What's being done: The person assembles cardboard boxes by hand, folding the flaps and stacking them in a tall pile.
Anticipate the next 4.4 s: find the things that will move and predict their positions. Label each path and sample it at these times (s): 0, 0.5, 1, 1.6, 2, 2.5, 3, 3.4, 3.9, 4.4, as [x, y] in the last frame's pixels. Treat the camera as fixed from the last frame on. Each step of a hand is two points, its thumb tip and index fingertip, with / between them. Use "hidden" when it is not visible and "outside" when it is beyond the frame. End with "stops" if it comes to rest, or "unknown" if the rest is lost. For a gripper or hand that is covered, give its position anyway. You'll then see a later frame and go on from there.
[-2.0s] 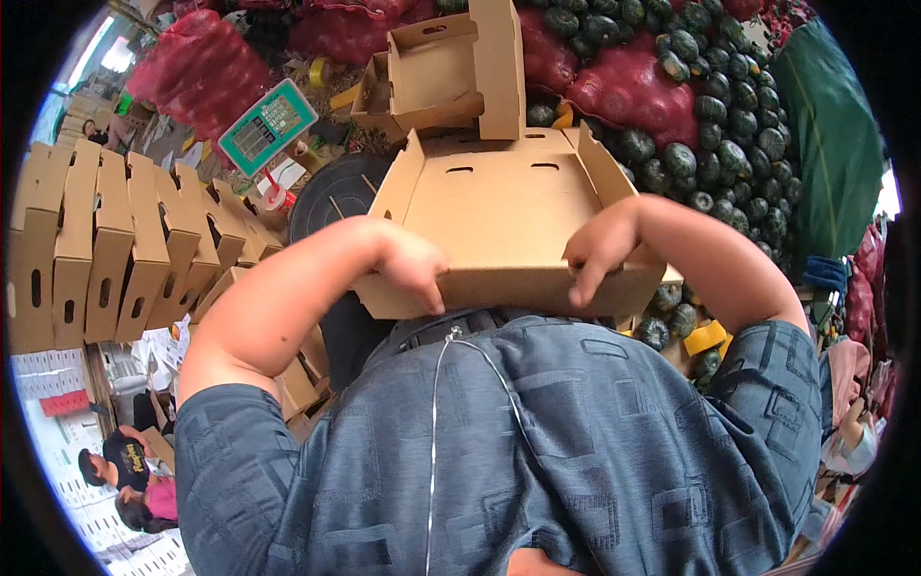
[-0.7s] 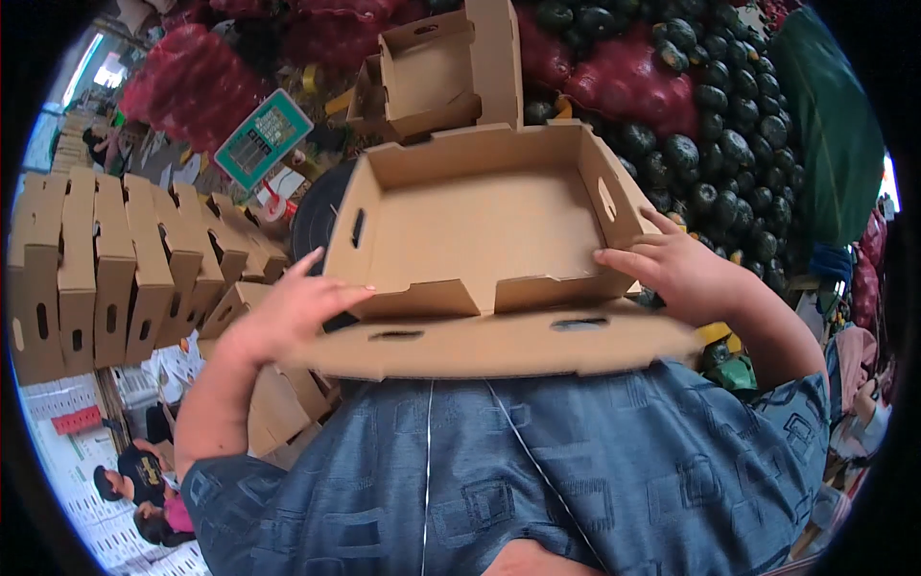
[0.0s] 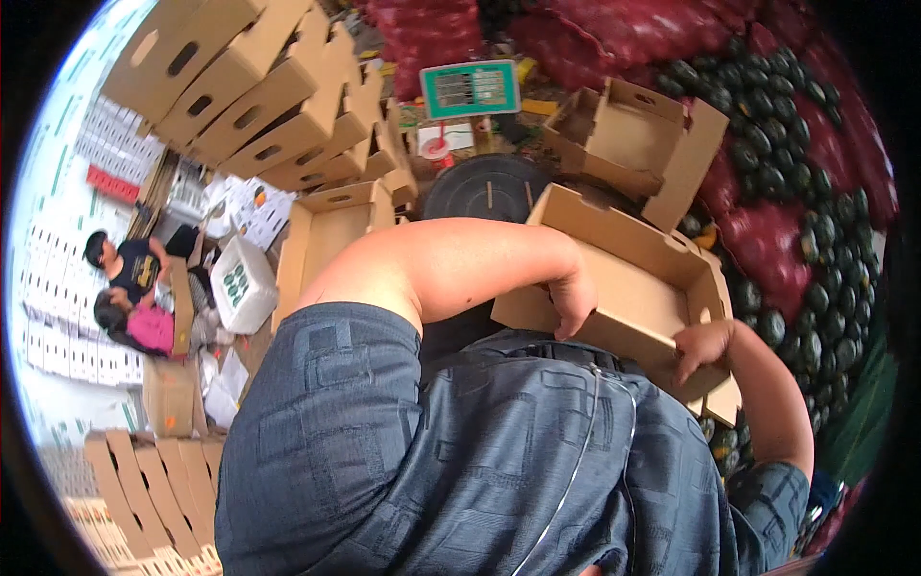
brown cardboard tray box: [616, 295] [340, 248] [290, 260] [333, 233] stops
brown cardboard tray box: [719, 400] [719, 400] [719, 400] [719, 400] [645, 288] [715, 281] [699, 321] [695, 320] [711, 324] [704, 121]
left hand: [555, 341]/[563, 326] [319, 349]/[312, 338] [351, 273]/[347, 268] [360, 248]/[324, 219] [488, 261]/[510, 234] [481, 128]/[500, 121] [503, 268]/[544, 263] [554, 210]/[571, 182] [556, 289]/[563, 278] [591, 244]/[617, 213]
right hand: [671, 391]/[673, 382] [747, 234]/[732, 206] [699, 264]/[692, 240] [712, 337]/[713, 308] [716, 411]/[731, 376] [826, 345]/[824, 329] [691, 424]/[694, 365] [702, 331]/[722, 305] [734, 262]/[719, 258] [781, 289]/[761, 242]

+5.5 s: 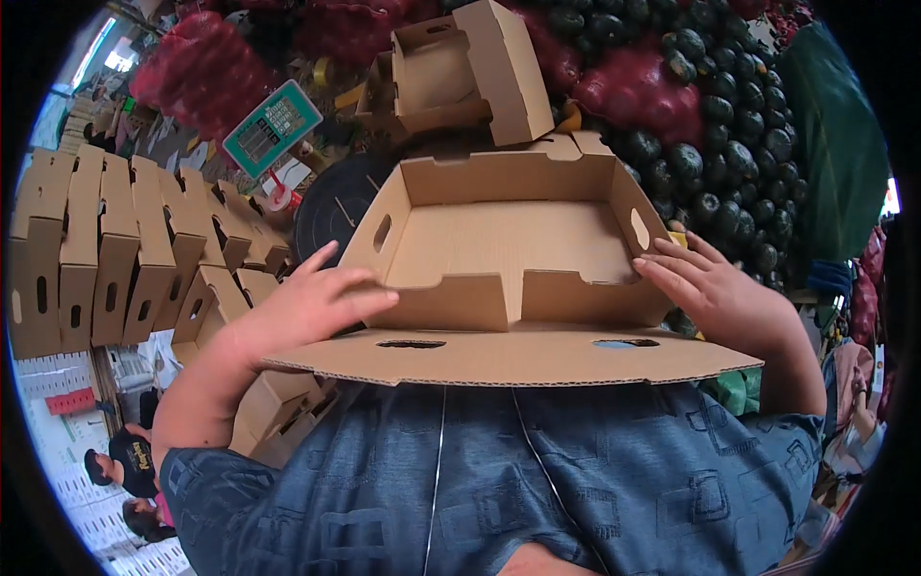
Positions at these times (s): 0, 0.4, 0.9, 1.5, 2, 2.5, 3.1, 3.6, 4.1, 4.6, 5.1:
brown cardboard tray box: [507, 252] [507, 220] [498, 215] [387, 219] [172, 431] [202, 394] [196, 374] stops
brown cardboard tray box: [568, 144] [568, 144] [568, 144] [568, 144] [568, 144] [568, 144] [568, 144] [498, 221] [517, 185] [520, 245] [478, 233]
left hand: [340, 327]/[375, 303] [396, 222]/[381, 189] [460, 283]/[444, 259] [330, 345]/[311, 334] [177, 502]/[172, 505] [248, 446]/[239, 452] [278, 386]/[238, 367] [361, 271]/[361, 223] [337, 213]/[331, 199] [349, 163]/[338, 143] [365, 309]/[410, 273]
right hand: [683, 317]/[651, 264] [633, 208]/[629, 169] [602, 283]/[596, 249] [581, 214]/[564, 196] [483, 190]/[452, 172] [534, 176]/[520, 165] [628, 271]/[609, 217] [666, 269]/[664, 228] [679, 226]/[668, 195] [686, 160]/[686, 144] [670, 294]/[650, 255]

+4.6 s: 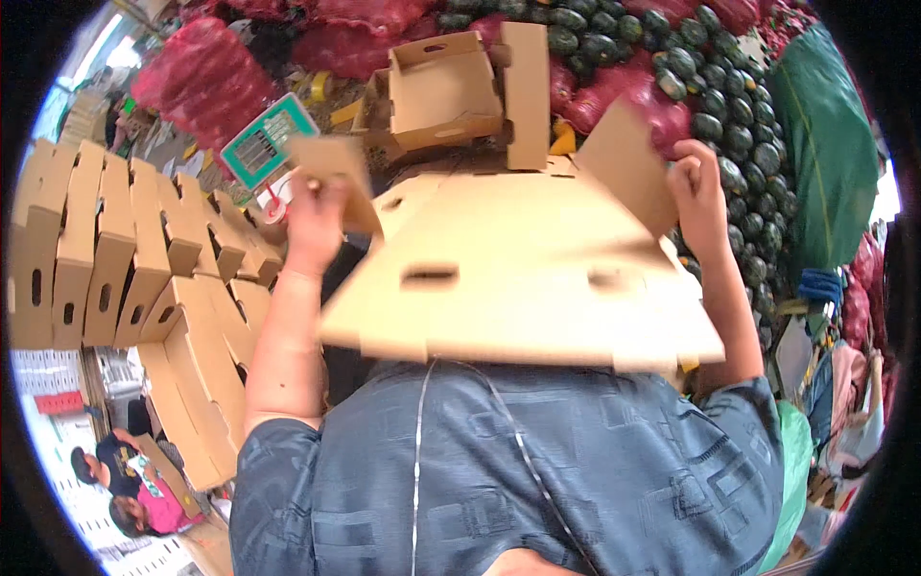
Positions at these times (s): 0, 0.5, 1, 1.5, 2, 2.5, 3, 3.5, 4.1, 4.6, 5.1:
brown cardboard tray box: [511, 259] [471, 246] [462, 244] [442, 176] [528, 91] [465, 284] [479, 245] [489, 261] [184, 373] [152, 470] [164, 416]
left hand: [346, 176]/[336, 156] [358, 320]/[403, 285] [438, 317]/[429, 293] [386, 268]/[395, 242] [377, 214]/[380, 204] [382, 278]/[391, 257] [359, 231]/[353, 201] [430, 341]/[431, 315] [180, 575]/[160, 557] [202, 533]/[201, 548] [214, 431]/[204, 448]
right hand: [673, 175]/[673, 160] [658, 306]/[638, 268] [613, 314]/[600, 272] [695, 51]/[649, 30] [712, 106]/[693, 95] [627, 237]/[614, 222] [640, 205]/[643, 168] [588, 333]/[585, 321] [334, 218]/[280, 216] [248, 255]/[189, 244] [393, 219]/[367, 201]

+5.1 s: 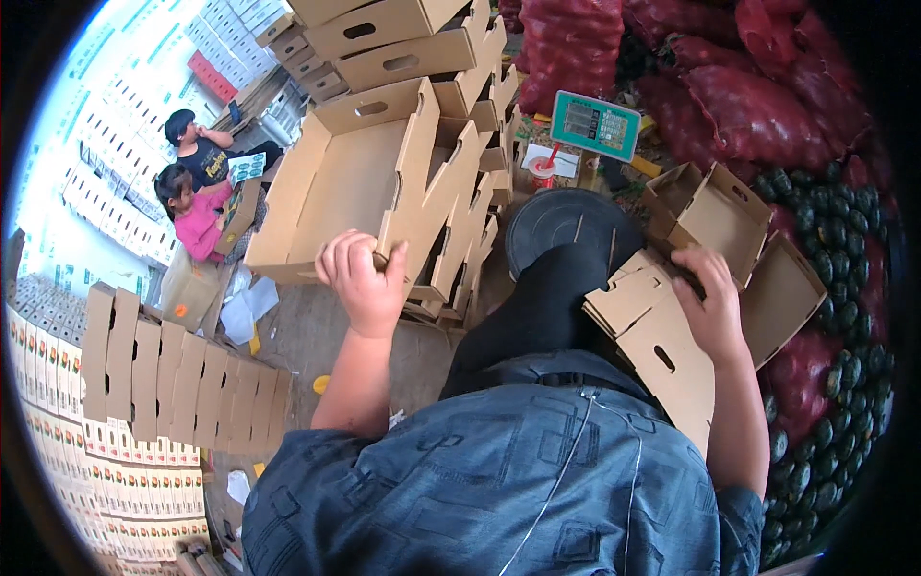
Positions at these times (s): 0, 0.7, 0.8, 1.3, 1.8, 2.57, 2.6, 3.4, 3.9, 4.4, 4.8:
brown cardboard tray box: [662, 346] [685, 366] [687, 364] [731, 349] [711, 375] [702, 356] [712, 351] [685, 387] [690, 366] [686, 362] [611, 158]
left hand: [400, 242]/[377, 241] [597, 333]/[614, 303] [603, 323]/[617, 296] [679, 227]/[672, 214] [651, 334]/[661, 326] [624, 370]/[633, 356] [632, 361]/[644, 350] [641, 297]/[663, 279] [657, 288]/[661, 268] [616, 391]/[622, 378] [508, 275]/[491, 236]
right hand: [682, 286]/[683, 259] [719, 512]/[746, 486] [736, 504]/[753, 481] [819, 449]/[825, 439] [738, 471]/[750, 441] [720, 426]/[712, 412] [739, 410]/[729, 397] [772, 420]/[771, 426] [754, 423]/[770, 397] [679, 467]/[682, 462] [788, 322]/[793, 285]

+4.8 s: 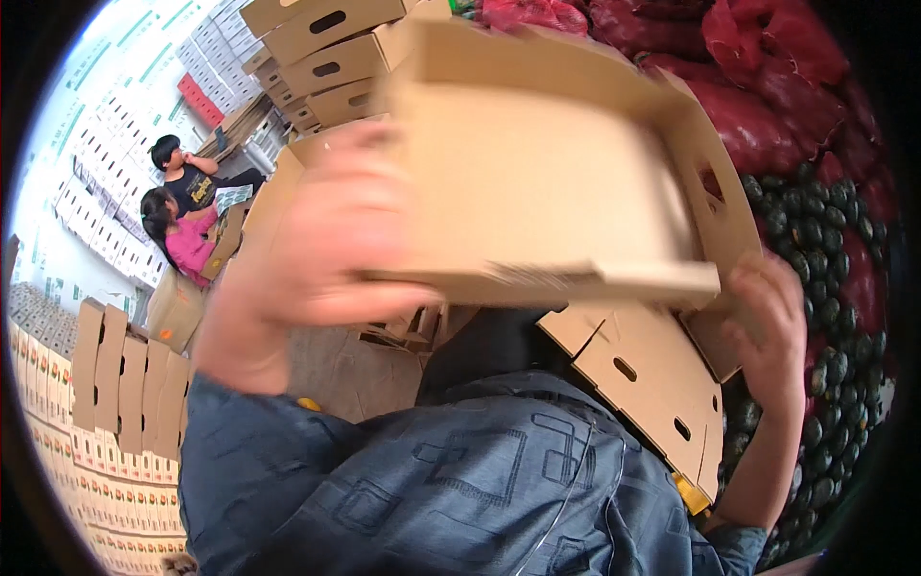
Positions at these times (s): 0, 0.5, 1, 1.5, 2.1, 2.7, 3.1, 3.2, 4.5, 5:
brown cardboard tray box: [540, 180] [245, 197] [310, 173] stops
brown cardboard tray box: [645, 389] [645, 389] [645, 389] [667, 376] [726, 337] [667, 386] [681, 402] [687, 416] [819, 285] [826, 265]
left hand: [420, 291]/[403, 258] [235, 257]/[216, 267] [276, 268]/[235, 232] [541, 321]/[565, 293] [598, 201]/[613, 193] [547, 352]/[607, 367] [594, 276]/[607, 269] [589, 287]/[606, 265] [646, 293]/[666, 289] [603, 151]/[612, 150]
right hand: [743, 324]/[744, 286] [674, 331]/[674, 298] [680, 441]/[694, 394] [708, 485]/[728, 462] [808, 459]/[816, 439] [707, 469]/[713, 455] [723, 479]/[737, 448] [719, 461]/[752, 440] [794, 428]/[802, 376] [825, 437]/[827, 390]

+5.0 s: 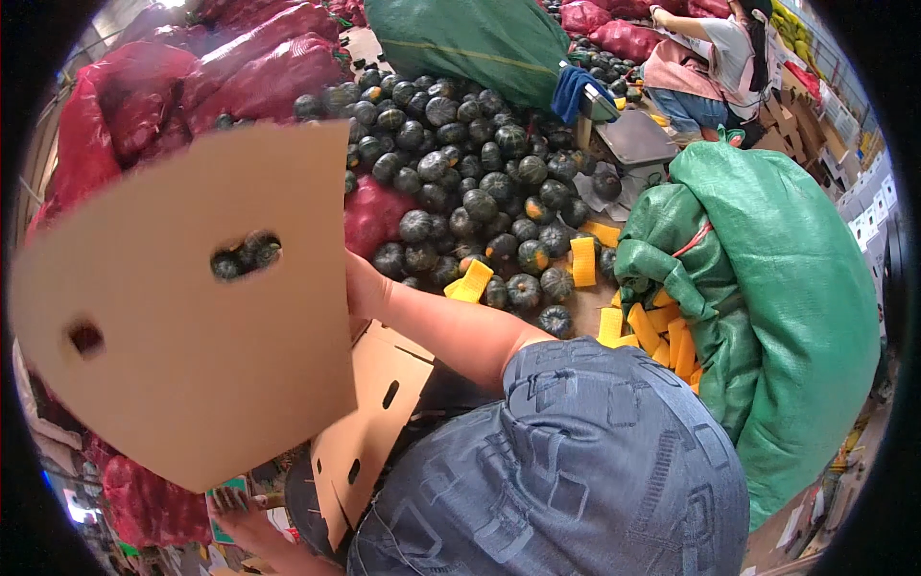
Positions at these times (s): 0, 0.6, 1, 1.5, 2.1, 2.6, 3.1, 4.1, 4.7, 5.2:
brown cardboard tray box: [194, 302] [384, 438] [372, 436] [362, 428] [234, 504] hidden hidden hidden hidden hidden
brown cardboard tray box: [367, 425] [367, 425] [367, 425] [367, 425] [367, 425] [367, 425] [367, 425] [383, 448] [295, 509] [285, 514]
left hand: [207, 509]/[205, 493] [275, 518]/[284, 524] [355, 557]/[331, 522] [400, 487]/[386, 470] outside unknown
right hand: [324, 230]/[288, 251] [366, 348]/[376, 329] [470, 369]/[413, 370] [442, 390]/[411, 375] [306, 382]/[273, 380] [226, 479]/[193, 486] [290, 431]/[269, 437] [379, 251]/[368, 261] [381, 325]/[356, 312] [355, 291]/[340, 276]

